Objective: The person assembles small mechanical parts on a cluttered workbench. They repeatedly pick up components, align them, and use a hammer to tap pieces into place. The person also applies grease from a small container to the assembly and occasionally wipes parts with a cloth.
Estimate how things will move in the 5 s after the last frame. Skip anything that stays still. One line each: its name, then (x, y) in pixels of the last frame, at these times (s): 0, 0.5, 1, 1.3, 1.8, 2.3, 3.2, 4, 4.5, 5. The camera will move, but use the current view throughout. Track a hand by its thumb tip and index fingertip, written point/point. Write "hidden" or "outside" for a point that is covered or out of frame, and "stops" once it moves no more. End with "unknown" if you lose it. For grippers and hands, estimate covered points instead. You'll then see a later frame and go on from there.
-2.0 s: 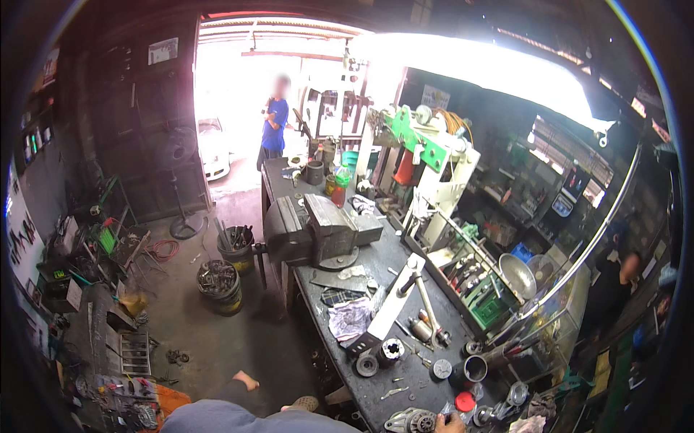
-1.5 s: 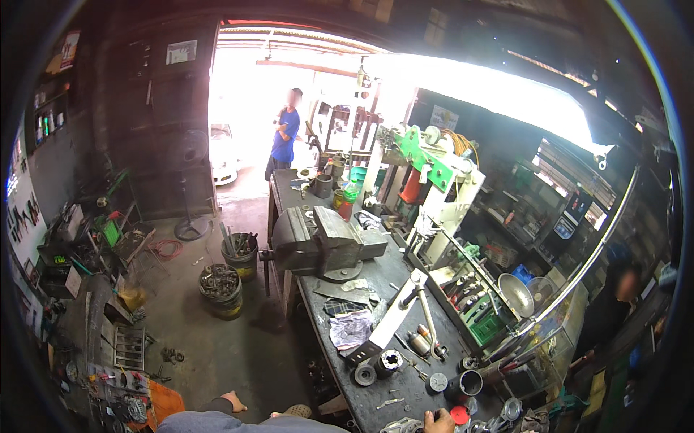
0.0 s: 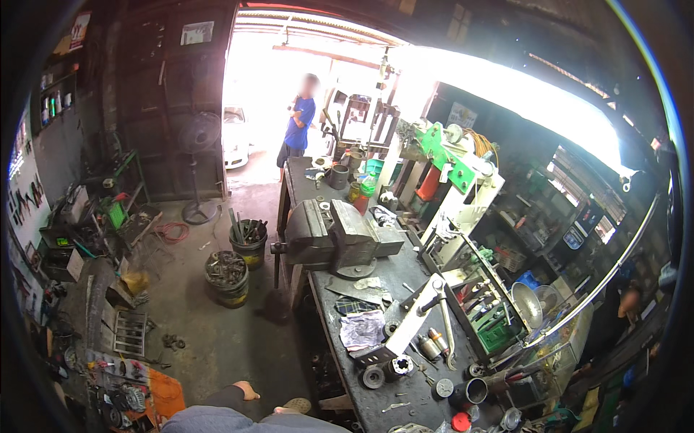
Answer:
left hand: (260, 398)/(247, 390) (271, 343)/(306, 347) (292, 321)/(343, 318) (297, 322)/(348, 315) (305, 323)/(352, 315) (369, 308)/(364, 256) (312, 383)/(307, 345) (253, 286)/(239, 286) (239, 399)/(228, 389) (303, 357)/(298, 343)

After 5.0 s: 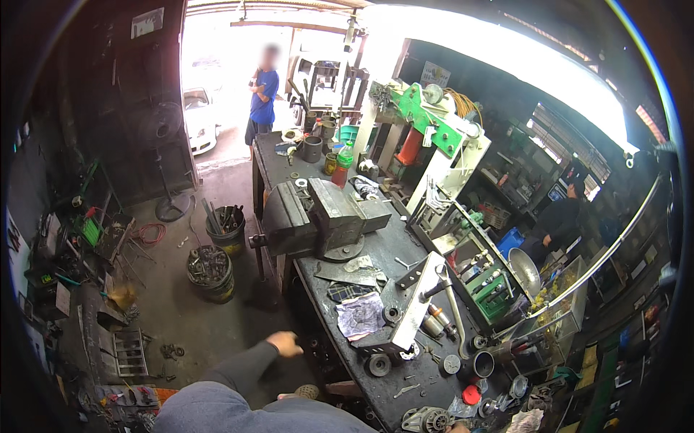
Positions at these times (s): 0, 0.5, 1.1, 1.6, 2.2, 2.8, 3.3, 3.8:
left hand: (302, 351)/(294, 336) (411, 429)/(423, 411) (399, 382)/(404, 374) (405, 413)/(405, 409) (391, 401)/(389, 392) (420, 425)/(438, 401) (417, 426)/(435, 402) (413, 432)/(430, 404)
right hand: (444, 427)/(449, 432) (436, 432)/(444, 432) outside outside/(423, 427) (440, 409)/(439, 405) (445, 408)/(454, 399) (442, 410)/(452, 399) (443, 414)/(446, 412)

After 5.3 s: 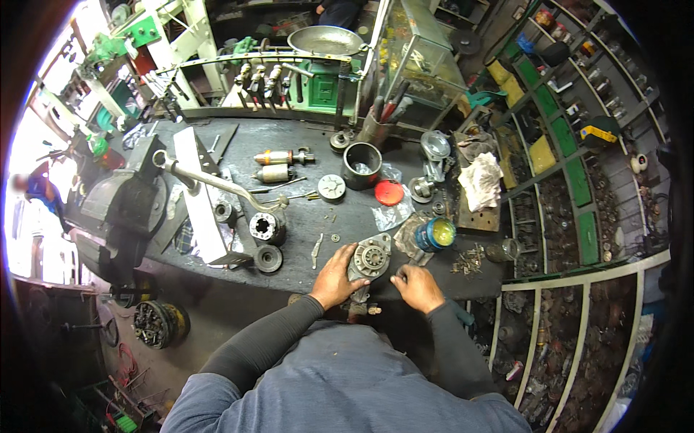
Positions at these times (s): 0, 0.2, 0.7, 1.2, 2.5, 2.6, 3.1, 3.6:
left hand: (366, 282)/(353, 243) (359, 272)/(352, 241) (370, 241)/(373, 231) (359, 226)/(358, 215) (278, 301)/(274, 293) (282, 299)/(277, 290) (293, 285)/(288, 270) (283, 319)/(276, 309)
right hand: (392, 278)/(400, 277) (391, 290)/(398, 287) (394, 292)/(399, 288) (396, 293)/(400, 289) (326, 183)/(325, 179) (340, 175)/(340, 169) (314, 194)/(316, 193) (324, 182)/(324, 180)

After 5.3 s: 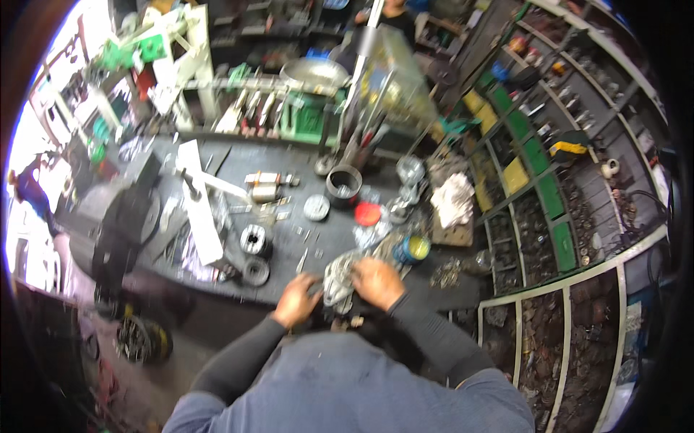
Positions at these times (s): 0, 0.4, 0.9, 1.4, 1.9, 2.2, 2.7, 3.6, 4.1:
starter motor housing with pinion gear: (342, 279) (340, 280) (336, 280) (343, 277) (344, 279) (344, 278) (339, 275) (356, 268) (350, 268)
left hand: (319, 295)/(318, 280) (338, 276)/(335, 265) (336, 280)/(329, 255) (339, 281)/(335, 246) (340, 281)/(335, 246) (340, 280)/(335, 246) (338, 277)/(330, 246) (352, 266)/(346, 255) (341, 272)/(337, 264)
right hand: (352, 278)/(355, 271) (346, 273)/(348, 269) (340, 268)/(342, 263) (346, 264)/(350, 258) (347, 266)/(344, 258) (345, 263)/(349, 258) (341, 268)/(347, 259) (358, 248)/(360, 237) (357, 251)/(356, 243)

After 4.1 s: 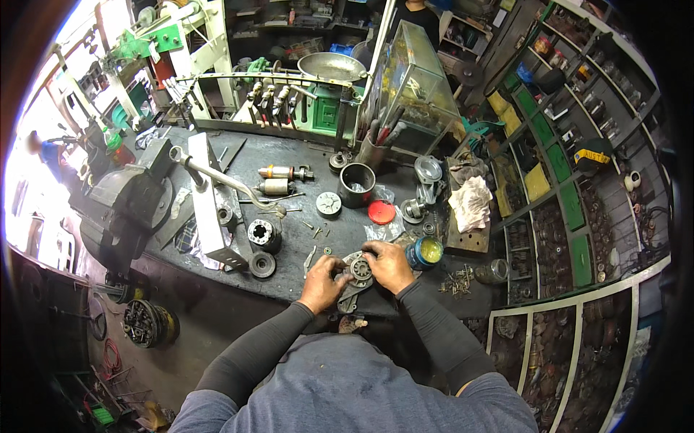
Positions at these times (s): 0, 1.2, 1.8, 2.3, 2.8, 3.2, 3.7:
starter motor housing with pinion gear: (356, 272) (354, 277) (344, 272) (340, 264) (338, 261) (342, 257) (338, 256)
claw hammer with blue handle: hidden hidden (418, 313) (418, 313) (420, 312) (417, 289) (404, 260)
left hand: (347, 274)/(344, 267) (349, 278)/(346, 267) (332, 290)/(331, 243) (339, 278)/(331, 238) (341, 253)/(334, 220) (347, 246)/(342, 216) (343, 241)/(341, 217)
right hand: (365, 254)/(364, 246) (356, 255)/(370, 257) (402, 300)/(405, 289) (396, 299)/(400, 288) (399, 303)/(403, 288) (393, 284)/(395, 272) (375, 255)/(376, 244)

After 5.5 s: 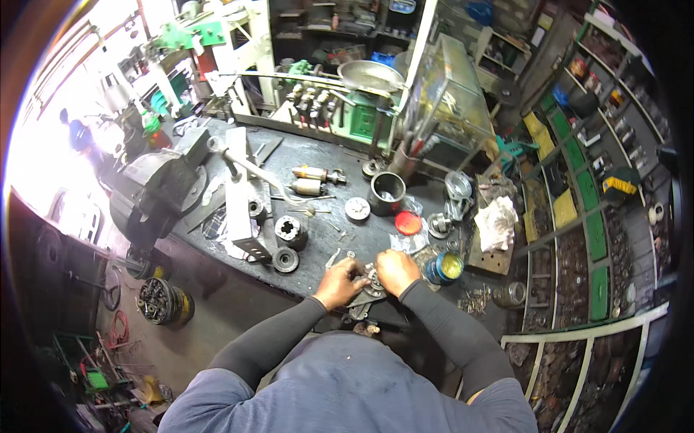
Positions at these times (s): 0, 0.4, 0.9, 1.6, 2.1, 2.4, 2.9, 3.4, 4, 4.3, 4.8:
starter motor housing with pinion gear: (369, 285) (374, 278) (381, 273) (377, 277) (374, 280) (372, 279) (379, 282) (377, 280) (373, 281) stops
left hand: (365, 282)/(363, 272) (372, 278)/(370, 269) (372, 271)/(370, 262) (367, 277)/(363, 269) (363, 278)/(361, 272) (369, 274)/(366, 263) (390, 259)/(389, 255) (388, 256)/(388, 250) (376, 273)/(378, 250) (285, 307)/(279, 294) (333, 289)/(336, 272)
right hand: (380, 265)/(382, 265) (379, 259)/(389, 260) (398, 268)/(406, 267) (393, 287)/(404, 285) (393, 300)/(402, 300) (394, 278)/(399, 276) (402, 273)/(409, 268) (400, 270)/(407, 267) (395, 275)/(403, 270) (393, 309)/(402, 306) (393, 335)/(400, 333)

